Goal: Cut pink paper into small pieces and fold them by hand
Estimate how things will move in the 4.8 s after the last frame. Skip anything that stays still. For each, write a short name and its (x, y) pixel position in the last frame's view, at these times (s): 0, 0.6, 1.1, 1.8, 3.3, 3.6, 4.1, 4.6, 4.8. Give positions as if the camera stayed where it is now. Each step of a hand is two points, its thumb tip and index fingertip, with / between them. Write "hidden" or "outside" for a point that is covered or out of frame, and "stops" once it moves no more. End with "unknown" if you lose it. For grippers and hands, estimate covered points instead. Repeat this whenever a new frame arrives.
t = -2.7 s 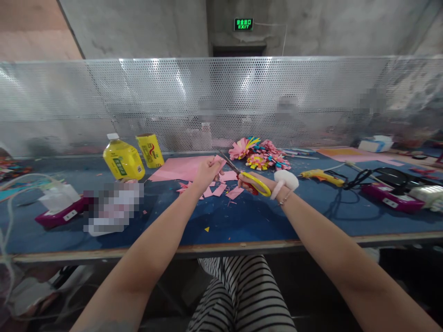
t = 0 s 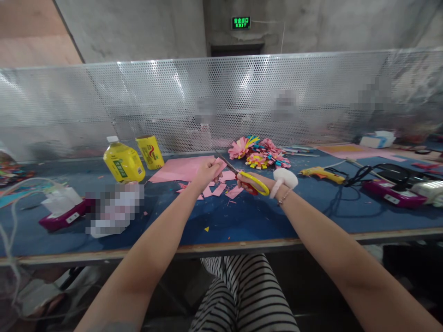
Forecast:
yellow and red handled scissors: (242, 175) (241, 175) (242, 170) (236, 173) (235, 173) (236, 172) (236, 172) (237, 168) (244, 165)
left hand: (222, 165)/(222, 168) (221, 163)/(220, 167) (219, 162)/(217, 161) (222, 160)/(216, 164) (222, 161)/(215, 164) (223, 161)/(214, 165) (224, 162)/(216, 166) stops
right hand: (236, 175)/(241, 187) (234, 178)/(243, 187) (236, 171)/(240, 180) (231, 172)/(233, 184) (231, 170)/(233, 187) (231, 170)/(233, 186) (231, 169)/(234, 186) (233, 166)/(236, 182) (238, 162)/(239, 176)

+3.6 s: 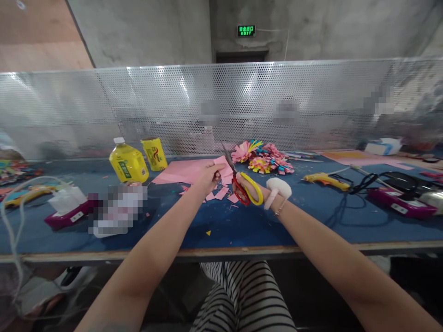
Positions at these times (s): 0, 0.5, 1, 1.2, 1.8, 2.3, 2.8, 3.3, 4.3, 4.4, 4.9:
yellow and red handled scissors: (239, 176) (240, 176) (240, 172) (248, 170) (252, 167) (257, 166) (254, 167) (241, 176) stops
small folded pink paper: (224, 166) (225, 167) (224, 166) (225, 167) (233, 169) (238, 172) (238, 172) (223, 162) stops
left hand: (226, 165)/(217, 168) (228, 166)/(219, 170) (228, 166)/(220, 169) (228, 166)/(222, 170) (234, 174)/(235, 171) (229, 176)/(238, 172) (238, 174)/(233, 176) (223, 164)/(222, 161) (228, 162)/(222, 166) stops
right hand: (235, 174)/(236, 190) (235, 173)/(237, 190) (237, 169)/(238, 186) (241, 166)/(242, 180) (239, 172)/(246, 172) (242, 168)/(247, 170) (239, 168)/(246, 169) (234, 174)/(237, 186) (234, 174)/(239, 188) stops

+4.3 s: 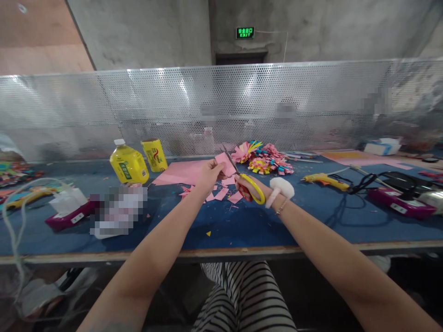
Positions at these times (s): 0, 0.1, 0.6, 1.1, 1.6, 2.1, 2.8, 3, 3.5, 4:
yellow and red handled scissors: (242, 177) (241, 177) (241, 177) (240, 177) (240, 176) (244, 180) (248, 184) (249, 189) stops
small folded pink paper: (226, 164) (225, 164) (225, 165) (225, 164) (226, 165) (227, 168) (228, 169) (231, 173) (234, 178) (231, 174)
left hand: (228, 163)/(222, 167) (228, 163)/(221, 168) (227, 163)/(220, 168) (227, 162)/(220, 166) (227, 163)/(222, 168) (226, 163)/(221, 169) (229, 165)/(224, 172) (231, 169)/(226, 176) (234, 172)/(230, 179) (233, 176)/(230, 177)

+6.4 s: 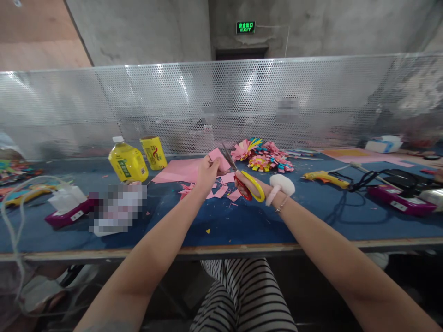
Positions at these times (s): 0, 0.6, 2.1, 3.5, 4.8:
yellow and red handled scissors: (240, 174) (238, 175) (250, 190) stops
small folded pink paper: (219, 160) (221, 161) (231, 173) (236, 177) (235, 179)
left hand: (220, 159)/(221, 156) (223, 159)/(223, 156) (230, 174)/(231, 173) (229, 172)/(231, 166) (234, 170)/(232, 172)
right hand: (235, 171)/(238, 186) (234, 171)/(238, 188) (236, 177)/(236, 178) (242, 173)/(238, 173) (237, 173)/(238, 175)

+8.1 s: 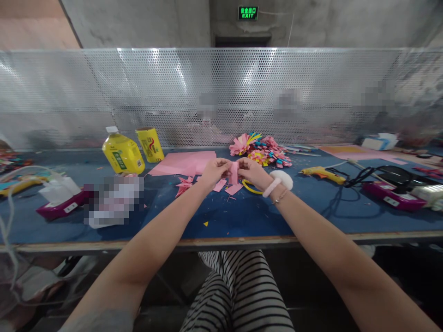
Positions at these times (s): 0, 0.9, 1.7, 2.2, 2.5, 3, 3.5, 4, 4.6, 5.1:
left hand: (234, 163)/(232, 165) (233, 171)/(235, 164) (232, 169)/(234, 165) (227, 168)/(233, 165) (227, 169)/(231, 166) (230, 162)/(232, 160) (238, 166)/(234, 170) (237, 166)/(233, 170) (236, 167)/(234, 169) (232, 169)/(231, 172)
right hand: (236, 172)/(235, 167) (239, 167)/(240, 162) (239, 169)/(239, 165) (246, 157)/(238, 159) (241, 161)/(239, 158) (242, 160)/(240, 158) (239, 162)/(238, 155) stops

